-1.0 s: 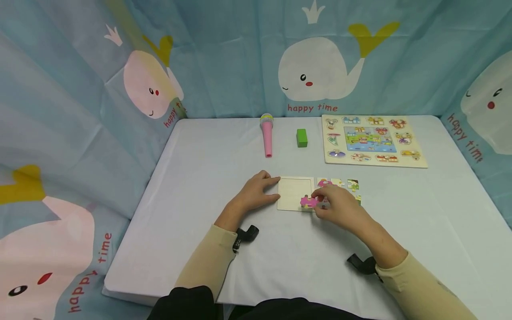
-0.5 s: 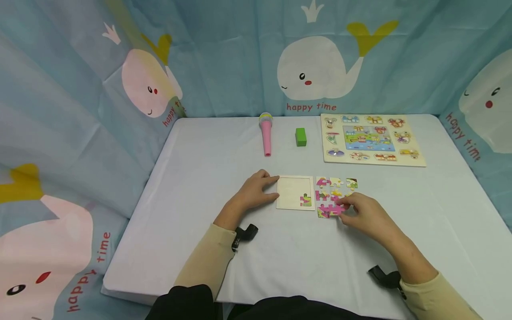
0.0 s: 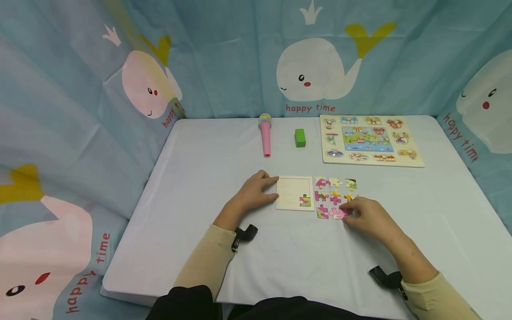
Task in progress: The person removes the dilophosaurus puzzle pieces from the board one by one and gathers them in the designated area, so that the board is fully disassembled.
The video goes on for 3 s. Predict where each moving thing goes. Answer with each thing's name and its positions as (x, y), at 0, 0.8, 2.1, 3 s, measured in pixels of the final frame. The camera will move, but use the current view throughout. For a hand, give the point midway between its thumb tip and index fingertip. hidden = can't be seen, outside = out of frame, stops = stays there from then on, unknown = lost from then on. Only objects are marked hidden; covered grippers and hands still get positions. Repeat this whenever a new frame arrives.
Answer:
green and pink corner puzzle piece: (305, 201) (305, 201) (306, 200) (346, 209)
right hand: (340, 216) (326, 204) (300, 203) (342, 212)

